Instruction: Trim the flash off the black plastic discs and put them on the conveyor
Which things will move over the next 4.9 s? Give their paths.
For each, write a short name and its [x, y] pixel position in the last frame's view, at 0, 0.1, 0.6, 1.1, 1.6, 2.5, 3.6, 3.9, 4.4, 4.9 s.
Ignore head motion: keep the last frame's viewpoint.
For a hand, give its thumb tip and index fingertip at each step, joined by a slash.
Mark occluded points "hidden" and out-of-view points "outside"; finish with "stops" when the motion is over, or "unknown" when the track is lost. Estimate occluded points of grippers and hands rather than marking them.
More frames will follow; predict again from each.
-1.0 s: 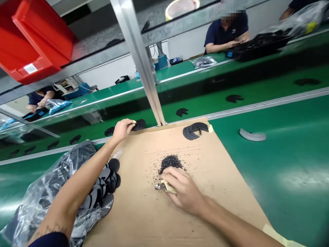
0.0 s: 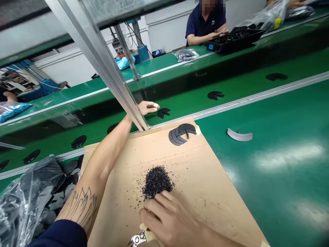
cutters with taped handles: [143, 237] [144, 231] [150, 210] [148, 206] [153, 189] [151, 194] [149, 209] [148, 215] [147, 224] [146, 225]
curved black plastic piece: [163, 112] [161, 112] [153, 146] [131, 240] [138, 208] [138, 220] [132, 208] [130, 216] [130, 218] [128, 225]
small dark plastic disc: hidden hidden hidden hidden [82, 180] [132, 208] hidden hidden hidden hidden
left hand: [159, 109]/[158, 107] [162, 115]/[163, 109] [135, 108]/[133, 107] [114, 236]/[117, 233] [83, 182]/[81, 174] [130, 209]/[132, 193] [131, 215]/[133, 199] [128, 219]/[129, 204] [127, 224]/[130, 204] [125, 226]/[127, 208]
right hand: [149, 219]/[142, 214] [150, 217]/[143, 212] [153, 203]/[142, 201] [128, 218]/[139, 207] [134, 200]/[144, 187] [135, 202]/[143, 199] [136, 209]/[134, 210] [139, 212]/[131, 216] [141, 212]/[130, 219] [141, 215]/[131, 222]

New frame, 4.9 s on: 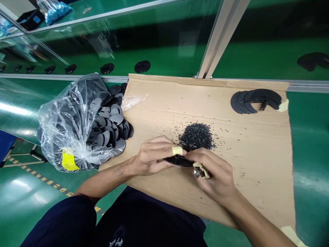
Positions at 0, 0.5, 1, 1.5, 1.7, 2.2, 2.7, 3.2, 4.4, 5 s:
cutters with taped handles: [200, 171] [204, 173] [199, 156] [197, 157] [196, 157] [195, 158] [196, 152] [194, 163] [198, 155] [197, 156]
curved black plastic piece: [178, 161] [179, 160] [174, 155] [175, 156] [175, 156] [175, 157] [176, 155] [179, 154] [185, 160] [185, 160]
left hand: [181, 161]/[192, 151] [184, 165]/[192, 151] [182, 160]/[187, 148] [183, 162]/[185, 151] [184, 162]/[185, 151] [184, 161]/[186, 152] [179, 154]/[183, 148] [177, 151]/[181, 149] [175, 153]/[190, 148] [176, 156]/[188, 151]
right hand: [192, 161]/[185, 161] [192, 161]/[186, 161] [199, 150]/[192, 146] [197, 150]/[193, 146] [197, 150]/[193, 146] [201, 150]/[196, 151] [198, 148]/[193, 145] [193, 154]/[188, 154] [204, 146]/[199, 145] [204, 146]/[199, 147]

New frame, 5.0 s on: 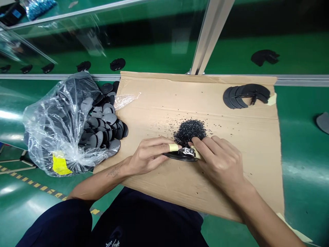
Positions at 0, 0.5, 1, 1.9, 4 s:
cutters with taped handles: [192, 152] [191, 148] [203, 154] [191, 152] [214, 140]
curved black plastic piece: [180, 156] [182, 157] [187, 154] [170, 62] [136, 47]
left hand: [171, 153]/[183, 147] [172, 154]/[181, 149] [176, 152]/[183, 144] [173, 60]/[168, 61] [119, 124]/[110, 109]
right hand: [198, 141]/[194, 143] [203, 143]/[193, 142] [196, 148]/[192, 152] [196, 151]/[192, 148] [191, 137]/[197, 136]

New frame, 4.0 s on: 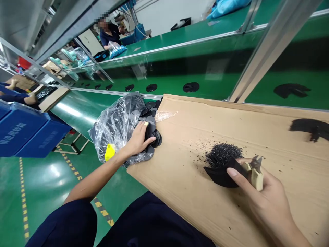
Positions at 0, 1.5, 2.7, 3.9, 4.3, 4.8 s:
cutters with taped handles: [255, 173] [265, 177] [259, 176] [248, 189] [248, 198] [250, 202]
curved black plastic piece: [224, 176] [229, 182] [228, 181] [219, 171] [217, 176] [218, 180]
handful of dark plastic discs: [151, 134] [176, 131] stops
small dark plastic disc: hidden [227, 161] [226, 169] hidden hidden hidden
left hand: [154, 137]/[149, 124] [215, 158]/[229, 160] [217, 178]/[233, 166] [221, 173]/[221, 166] [219, 176]/[225, 170] [218, 180]/[225, 171]
right hand: [228, 164]/[233, 165] [238, 167]/[234, 164] [232, 168]/[234, 171] [227, 175]/[226, 172] [228, 182]/[222, 176] [231, 183]/[224, 179]

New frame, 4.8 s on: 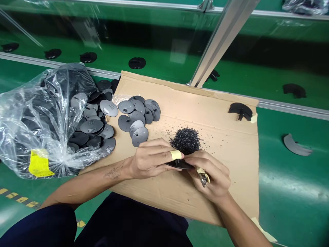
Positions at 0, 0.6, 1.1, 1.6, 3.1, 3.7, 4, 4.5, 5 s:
cutters with taped handles: [204, 177] [201, 161] [190, 178] [197, 180] [191, 158] [190, 154] [190, 166] [193, 158] [191, 158]
curved black plastic piece: [180, 164] [171, 153] [176, 162] [172, 163] [174, 158] [175, 154] [178, 155] [179, 162] [180, 164]
left hand: [180, 164]/[186, 156] [176, 159]/[179, 151] [178, 162]/[180, 158] [175, 165]/[182, 161] [177, 162]/[183, 154] [171, 149]/[178, 149] [171, 149]/[176, 151] [171, 151]/[184, 150] [172, 155]/[188, 151]
right hand: [190, 163]/[185, 162] [188, 155]/[187, 149] [187, 164]/[182, 164] [189, 166]/[183, 165] [190, 151]/[186, 150] [190, 151]/[186, 146] [189, 155]/[185, 155] [196, 150]/[191, 147] [192, 151]/[189, 146]

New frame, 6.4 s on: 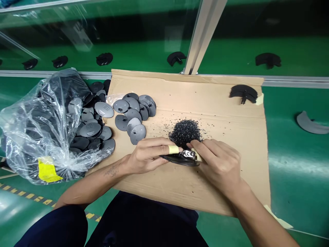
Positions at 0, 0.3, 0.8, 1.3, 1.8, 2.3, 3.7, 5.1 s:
cutters with taped handles: [191, 155] [190, 150] [202, 158] [197, 162] [195, 161] [215, 154] [206, 148] [206, 154]
curved black plastic piece: [180, 160] [180, 157] [176, 153] [160, 112] [148, 57] [135, 53] stops
curved black plastic piece: [176, 58] [176, 58] [176, 58] [176, 58] [176, 58] [172, 45] [182, 162] [183, 166]
small dark plastic disc: hidden hidden hidden hidden hidden hidden [149, 135] [181, 153]
left hand: [173, 155]/[185, 149] [176, 157]/[184, 151] [176, 148]/[183, 145] [154, 105]/[158, 106] [156, 50]/[161, 51] [173, 52]/[175, 54] [147, 132]/[151, 132] [176, 153]/[176, 147]
right hand: [193, 142]/[191, 145] [198, 142]/[191, 143] [193, 148]/[183, 151] [198, 151]/[187, 151] [201, 148]/[188, 149] [203, 144]/[203, 127] [186, 147]/[191, 147] [183, 152]/[182, 141]

